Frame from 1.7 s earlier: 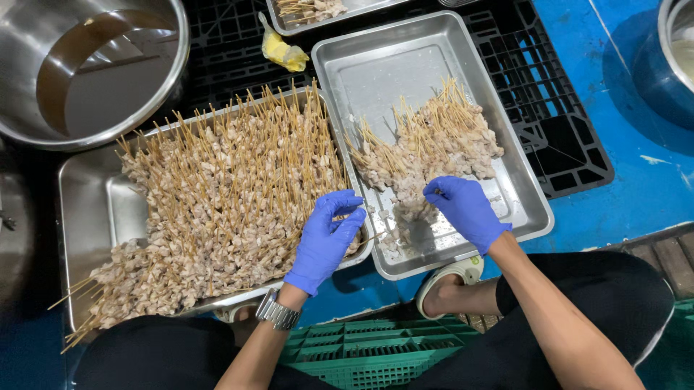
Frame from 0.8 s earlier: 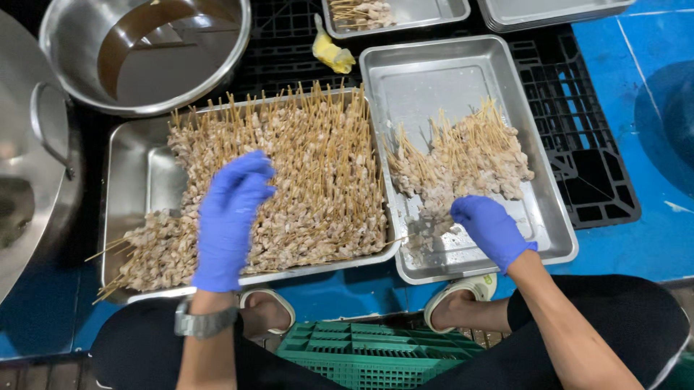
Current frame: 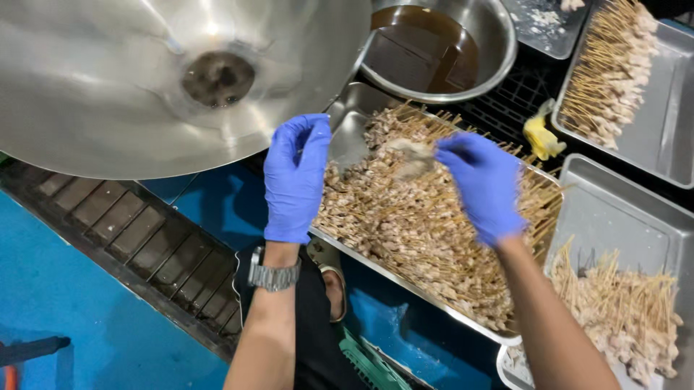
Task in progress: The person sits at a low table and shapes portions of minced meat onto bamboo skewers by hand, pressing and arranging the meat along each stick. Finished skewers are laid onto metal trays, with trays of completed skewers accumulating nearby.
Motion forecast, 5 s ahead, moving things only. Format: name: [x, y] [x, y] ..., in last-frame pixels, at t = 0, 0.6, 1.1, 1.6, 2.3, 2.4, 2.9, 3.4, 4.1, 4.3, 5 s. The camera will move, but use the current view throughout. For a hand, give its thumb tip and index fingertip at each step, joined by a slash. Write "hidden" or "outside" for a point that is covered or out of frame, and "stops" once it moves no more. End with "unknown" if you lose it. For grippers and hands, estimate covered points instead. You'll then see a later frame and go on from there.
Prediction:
single meat skewer: hidden hidden hidden hidden hidden hidden hidden hidden hidden [530, 334] [580, 370]
left hand: [322, 131]/[319, 122] [309, 135]/[306, 124] [313, 137]/[313, 124] [324, 138]/[323, 123] [327, 144]/[327, 128] [328, 141]/[327, 126] [329, 142]/[328, 129] [342, 138]/[345, 130] [431, 168]/[428, 154] [463, 197]/[462, 184] [556, 319]/[561, 320]
right hand: [442, 158]/[444, 150] [342, 176]/[352, 168] [320, 161]/[326, 158] [319, 166]/[323, 163] [318, 169]/[322, 166] [320, 168]/[323, 166] [312, 166]/[315, 164] [360, 144]/[362, 139] [526, 335]/[528, 325] [545, 335]/[551, 333] [612, 366]/[595, 347]

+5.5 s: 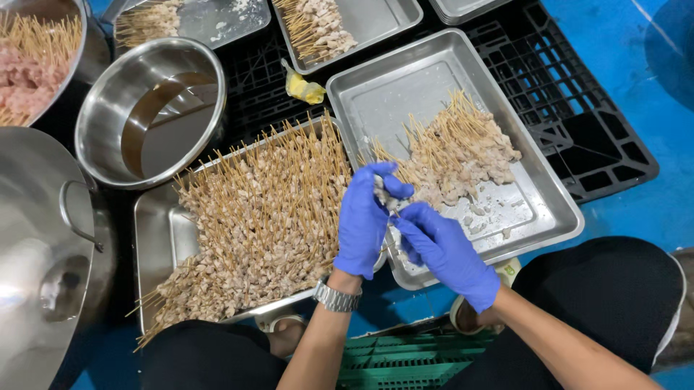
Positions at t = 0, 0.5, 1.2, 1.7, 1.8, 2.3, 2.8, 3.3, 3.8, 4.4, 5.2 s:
single meat skewer: [389, 202] hidden hidden [405, 172] [409, 164] [435, 147] [462, 129] [492, 110] [485, 113] [414, 177] [401, 188]
left hand: [363, 176]/[391, 173] [367, 159]/[390, 190] [396, 149]/[415, 180] [365, 145]/[412, 150] [368, 130]/[416, 141] [382, 124]/[408, 157] [387, 126]/[412, 154] [419, 233]/[417, 235] [418, 238]/[413, 236] [366, 182]/[377, 171] [360, 181]/[366, 174]
right hand: [402, 227]/[402, 219] [416, 224]/[415, 219] [437, 214]/[433, 204] [421, 203]/[419, 200] [426, 197]/[422, 195] [428, 207]/[425, 200] [425, 204]/[423, 198] [504, 154]/[496, 154] [499, 154]/[490, 159] [446, 191]/[447, 187] [431, 205]/[432, 196]

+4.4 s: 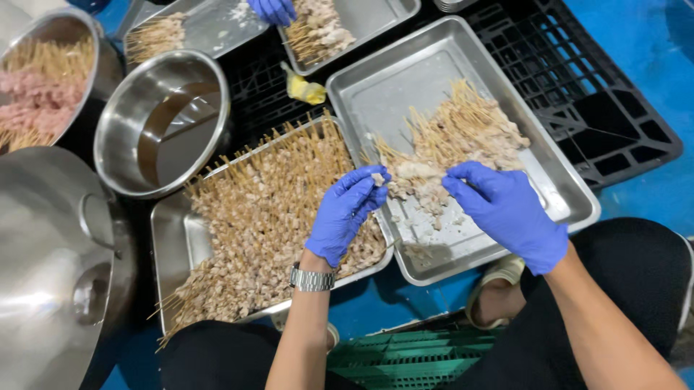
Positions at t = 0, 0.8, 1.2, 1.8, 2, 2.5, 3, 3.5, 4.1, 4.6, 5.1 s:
single meat skewer: [415, 171] [402, 184] [399, 186] [400, 184] [402, 184] [394, 182] [397, 197] [410, 176] [425, 150] [441, 128] [435, 129]
left hand: [367, 180]/[379, 168] [361, 178]/[367, 171] [359, 175]/[366, 161] [365, 174]/[370, 165] [368, 174]/[374, 164] [359, 166]/[372, 149] [342, 160]/[374, 170] [364, 145]/[391, 173] [398, 166]/[415, 160] [437, 219]/[442, 220] [438, 221]/[443, 217]
right hand: [448, 184]/[450, 179] [434, 199]/[435, 189] [431, 201]/[432, 192] [429, 200]/[433, 193] [430, 201]/[433, 195] [425, 196]/[421, 193] [413, 203]/[413, 204] [424, 198]/[425, 196] [452, 171]/[437, 182] [471, 152]/[452, 166] [468, 155]/[450, 168]

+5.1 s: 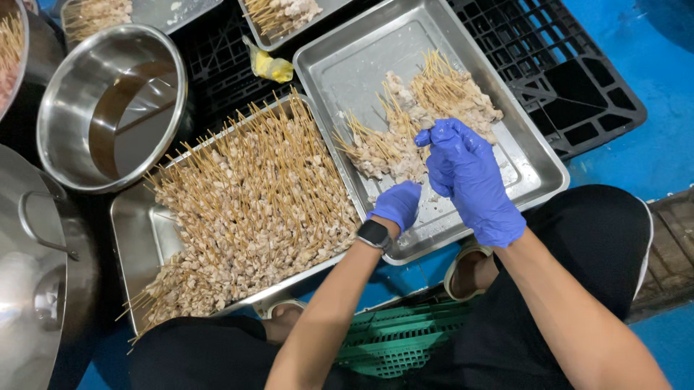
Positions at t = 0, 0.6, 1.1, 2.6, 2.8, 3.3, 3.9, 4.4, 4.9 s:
single meat skewer: [406, 101] [392, 126] [373, 156] [369, 152] [368, 152] [368, 154] [373, 156] [376, 170] [350, 160]
small scrap of meat: hidden [363, 149] [342, 150] [340, 140] [341, 139] [344, 141] hidden hidden hidden
left hand: [415, 198]/[420, 193] [353, 154]/[363, 139] [333, 154]/[334, 138] [328, 148]/[328, 130] [331, 147]/[329, 127] [337, 148]/[338, 132] [341, 155]/[345, 138] [345, 170]/[352, 156] [289, 136]/[333, 114]
right hand: [441, 128]/[423, 142] [423, 146]/[417, 152] [410, 170]/[410, 170] [404, 169]/[402, 166] [404, 170]/[401, 167] [403, 173]/[399, 171] [407, 171]/[406, 170] [406, 182]/[406, 178] [387, 176]/[380, 186]

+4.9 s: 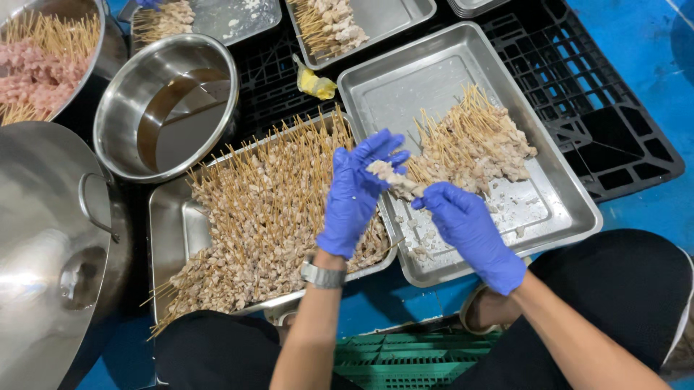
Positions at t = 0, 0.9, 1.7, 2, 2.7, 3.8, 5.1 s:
single meat skewer: [394, 179] hidden [224, 189] [201, 220] [222, 244] hidden hidden
left hand: [343, 150]/[385, 134] [347, 145]/[380, 182] [424, 286]/[415, 281] [414, 272]/[406, 270] [403, 266]/[400, 266] [415, 338]/[405, 329] [404, 333]/[395, 319]
right hand: [426, 199]/[416, 207] [410, 214]/[407, 220] [255, 191]/[264, 181] [205, 210]/[214, 205] [235, 237]/[240, 224] [424, 186]/[426, 169] [403, 185]/[416, 181]

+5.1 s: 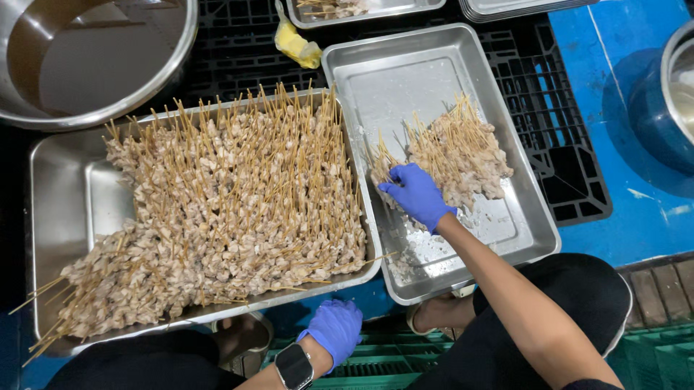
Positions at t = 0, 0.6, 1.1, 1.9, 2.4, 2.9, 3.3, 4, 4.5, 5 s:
handful of meat skewers: [386, 175] [413, 182] [427, 167] [350, 215] [338, 200] [340, 196] [339, 195] [329, 199] stops
left hand: [358, 339]/[349, 324] [360, 336]/[351, 322] [399, 318]/[396, 310] [333, 210]/[348, 197] [349, 222]/[344, 192] [352, 223]/[341, 193] [347, 216]/[347, 197] [333, 207]/[343, 194] [333, 207]/[341, 190] [332, 208]/[333, 189]
right hand: [381, 186]/[394, 183] [426, 154]/[416, 167] [444, 162]/[434, 157] [379, 208]/[375, 190] [359, 230]/[364, 219] [359, 225]/[366, 215] [361, 223]/[359, 211] [374, 205]/[364, 199] [368, 215]/[353, 198] [360, 235]/[348, 198]

